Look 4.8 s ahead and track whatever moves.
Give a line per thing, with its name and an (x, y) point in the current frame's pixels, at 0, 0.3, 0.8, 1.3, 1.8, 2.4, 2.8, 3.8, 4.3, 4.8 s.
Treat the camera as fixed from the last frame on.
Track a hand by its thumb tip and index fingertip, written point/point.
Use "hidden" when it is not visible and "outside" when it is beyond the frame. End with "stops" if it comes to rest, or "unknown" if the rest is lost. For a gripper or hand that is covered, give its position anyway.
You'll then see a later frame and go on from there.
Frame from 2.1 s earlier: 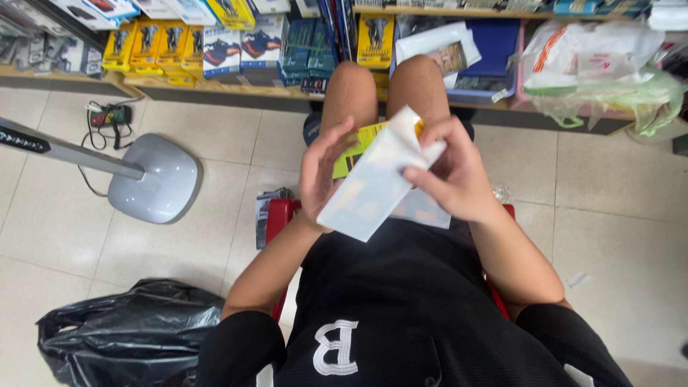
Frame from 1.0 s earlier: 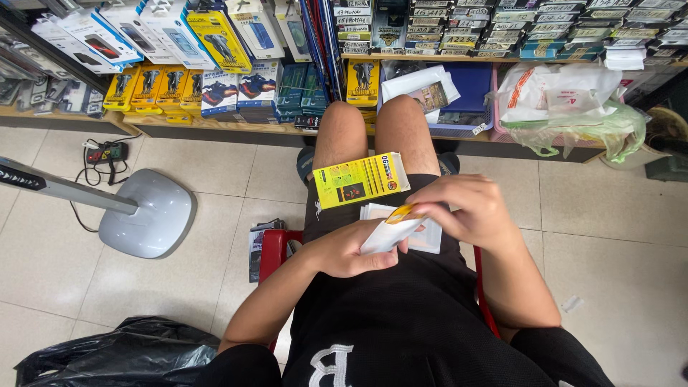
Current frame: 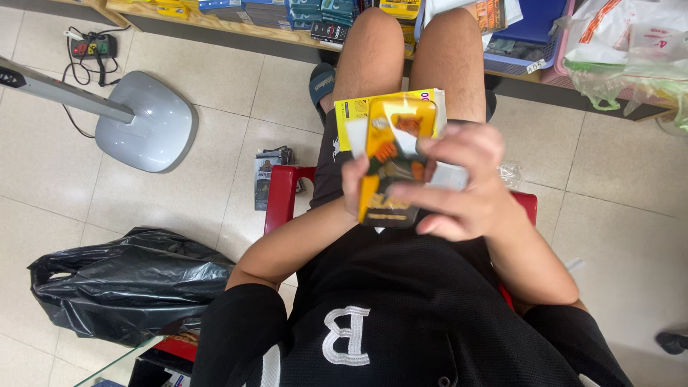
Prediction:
yellow cardboard box: (357, 116) (357, 116) (357, 116) (357, 116) (357, 116) (357, 116) (357, 116) (357, 116) (375, 121) (361, 152)
translucent white sleeve: (357, 138) (331, 127) (332, 129) (339, 144) (370, 156) (406, 155) (412, 160) (425, 158) (497, 125) (424, 181)
yellow tiger-print screen protector: (397, 161) (374, 152) (373, 150) (379, 165) (405, 184) (562, 134) (545, 154) hidden hidden hidden
left hand: (361, 157)/(416, 135) (334, 137)/(392, 120) (334, 141)/(386, 128) (341, 154)/(391, 137) (369, 169)/(424, 176) (410, 169)/(416, 160) (405, 170)/(408, 160) (411, 160)/(415, 147) (413, 143)/(431, 78) (394, 176)/(352, 132)
right hand: (415, 234)/(396, 192) (374, 270)/(346, 230) (374, 242)/(345, 224) (409, 227)/(363, 185) (448, 181)/(404, 129) (654, 123)/(653, 112) (635, 150)/(647, 142) (431, 170)/(438, 143) (533, 124)/(551, 136) (463, 206)/(487, 221)

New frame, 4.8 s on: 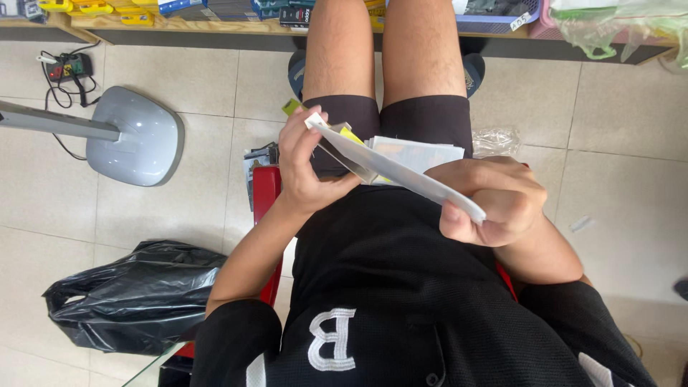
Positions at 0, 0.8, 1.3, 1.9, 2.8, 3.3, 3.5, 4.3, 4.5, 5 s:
yellow cardboard box: (335, 145) (337, 147) (339, 146) (342, 153) (372, 89) (371, 111) stops
translucent white sleeve: (398, 170) (407, 178) (408, 174) (415, 168) hidden hidden hidden hidden hidden hidden
translucent white sleeve: (421, 156) (421, 156) (421, 156) (415, 158) (409, 160) (381, 186) (350, 234) (376, 155) (352, 169) (383, 190)
left hand: (375, 164)/(319, 127) (373, 167)/(340, 125) (376, 171)/(336, 121) (378, 178)/(343, 119) (422, 105)/(416, 33) (402, 157)/(415, 154) (368, 231)/(425, 189) (366, 176)/(407, 135) (374, 204)/(353, 122) (371, 219)/(403, 150)
right hand: (441, 192)/(468, 204) (433, 190)/(469, 189) (444, 181)/(482, 179) (443, 172)/(483, 170) (405, 164)/(402, 140) (405, 197)/(385, 187) (382, 224)/(374, 220) (433, 117)/(436, 105) (407, 131)/(400, 116) (400, 185)/(397, 176)

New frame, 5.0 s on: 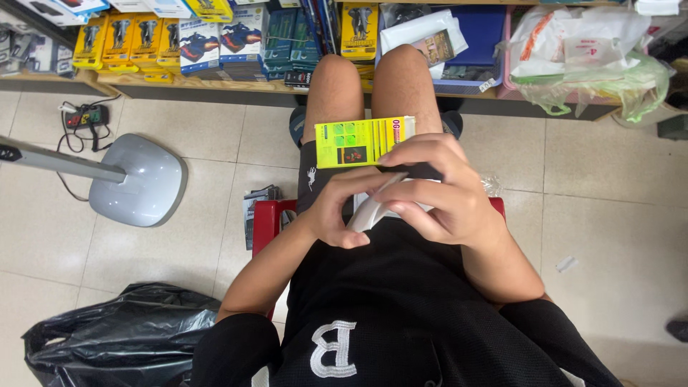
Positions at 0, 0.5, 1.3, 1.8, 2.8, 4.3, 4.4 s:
translucent white sleeve: (374, 204) (388, 218) (373, 188) (310, 135) (380, 164) (384, 175) (382, 178)
yellow tiger-print screen protector: hidden hidden (396, 214) (347, 170) (390, 211) (496, 157) (468, 161)
left hand: (364, 239)/(392, 180) (379, 248)/(425, 210) (366, 209)/(415, 187) (309, 160)/(362, 134) (368, 189)/(410, 199) (385, 188)/(375, 178) (384, 187)/(372, 173)
right hand: (388, 202)/(386, 194) (414, 202)/(419, 187) (410, 163)/(410, 159) (361, 278)/(332, 241) (412, 177)/(402, 157) (561, 157)/(579, 139) (538, 160)/(559, 139)

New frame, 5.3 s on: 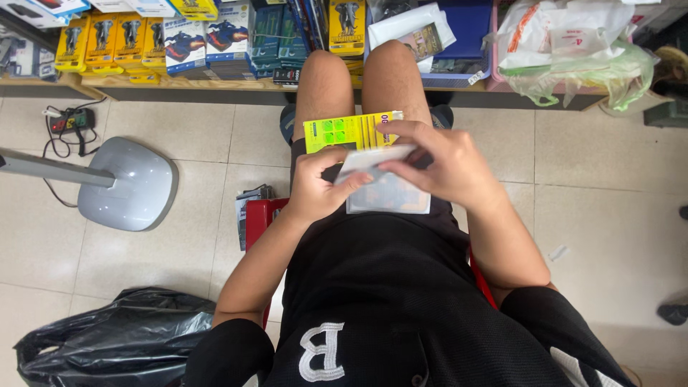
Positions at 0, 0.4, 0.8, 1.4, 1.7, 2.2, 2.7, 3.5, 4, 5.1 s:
yellow cardboard box: (353, 132) (354, 137) (354, 140) (330, 146) (341, 159) (342, 163) (346, 157) (349, 126) (348, 137) (348, 137)
translucent white sleeve: (374, 162) (462, 112) (419, 149) (409, 189) (393, 173) (368, 147) hidden hidden hidden hidden
yellow tiger-print screen protector: (464, 123) (466, 110) (424, 151) (415, 191) (396, 174) (371, 138) hidden hidden hidden hidden
translucent white sleeve: (389, 195) (389, 195) (389, 195) (389, 195) (389, 195) (389, 195) (389, 190) (389, 187) (360, 202) (359, 196)
left hand: (369, 178)/(362, 154) (379, 166)/(396, 117) (368, 173)/(346, 109) (373, 181)/(336, 137) (374, 189)/(348, 121) (383, 203)/(350, 114) (382, 204)/(344, 117) (394, 144)/(386, 95) (377, 162)/(382, 177) (320, 204)/(392, 196)
right hand: (383, 165)/(389, 130) (478, 113)/(488, 100) (435, 160)/(436, 148) (420, 202)/(426, 212) (380, 212)/(409, 154) (381, 221)/(379, 151) (371, 198)/(363, 157) (384, 192)/(386, 169) (378, 205)/(364, 203) (394, 167)/(400, 156)

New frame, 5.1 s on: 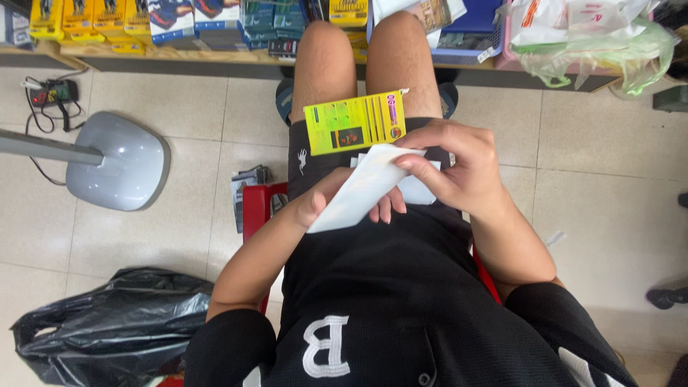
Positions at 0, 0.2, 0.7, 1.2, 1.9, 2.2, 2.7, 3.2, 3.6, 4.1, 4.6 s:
translucent white sleeve: (363, 190) (368, 194) (374, 199) (364, 191) (346, 140) (303, 126) (358, 161) (366, 153) (370, 162) (369, 159) (385, 137)
yellow tiger-print screen protector: hidden (394, 170) (392, 186) (439, 144) (376, 158) (341, 145) (386, 176) (498, 130) (454, 126) (444, 109) hidden
left hand: (321, 198)/(397, 188) (357, 217)/(403, 175) (364, 221)/(409, 175) (359, 212)/(397, 179) (339, 158)/(400, 145) (303, 147)/(355, 119) (358, 170)/(404, 180) (368, 162)/(368, 155) (366, 160)/(365, 133) (365, 155)/(367, 145) (376, 146)/(375, 131)
right hand: (400, 158)/(407, 146) (407, 163)/(407, 157) (419, 172)/(421, 169) (482, 111)/(486, 107) (403, 167)/(416, 120) (359, 255)/(328, 215) (397, 153)/(406, 80) (556, 122)/(600, 111) (494, 120)/(547, 101) (472, 100)/(518, 81) (397, 149)/(401, 107)

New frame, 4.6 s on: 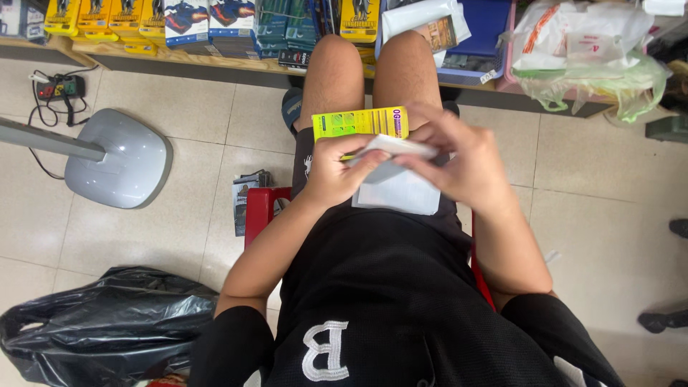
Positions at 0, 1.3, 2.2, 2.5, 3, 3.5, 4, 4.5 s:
yellow cardboard box: (360, 125) (356, 158) (355, 150) (359, 161) (339, 153) (336, 153) (359, 160) (369, 134)
translucent white sleeve: (392, 148) (413, 194) (468, 191) (440, 187) (464, 228) (421, 148) (405, 158) hidden
left hand: (384, 156)/(382, 142) (371, 191)/(375, 152) (373, 178)/(373, 145) (361, 183)/(364, 142) (348, 177)/(342, 123) (360, 173)/(339, 115) (374, 181)/(369, 119) (389, 169)/(357, 97)
right hand: (405, 159)/(410, 119) (380, 172)/(387, 148) (389, 158)/(390, 126) (393, 148)/(394, 129) (443, 228)/(442, 214) (481, 139)/(501, 143) (422, 151)/(441, 134) (411, 169)/(415, 144)

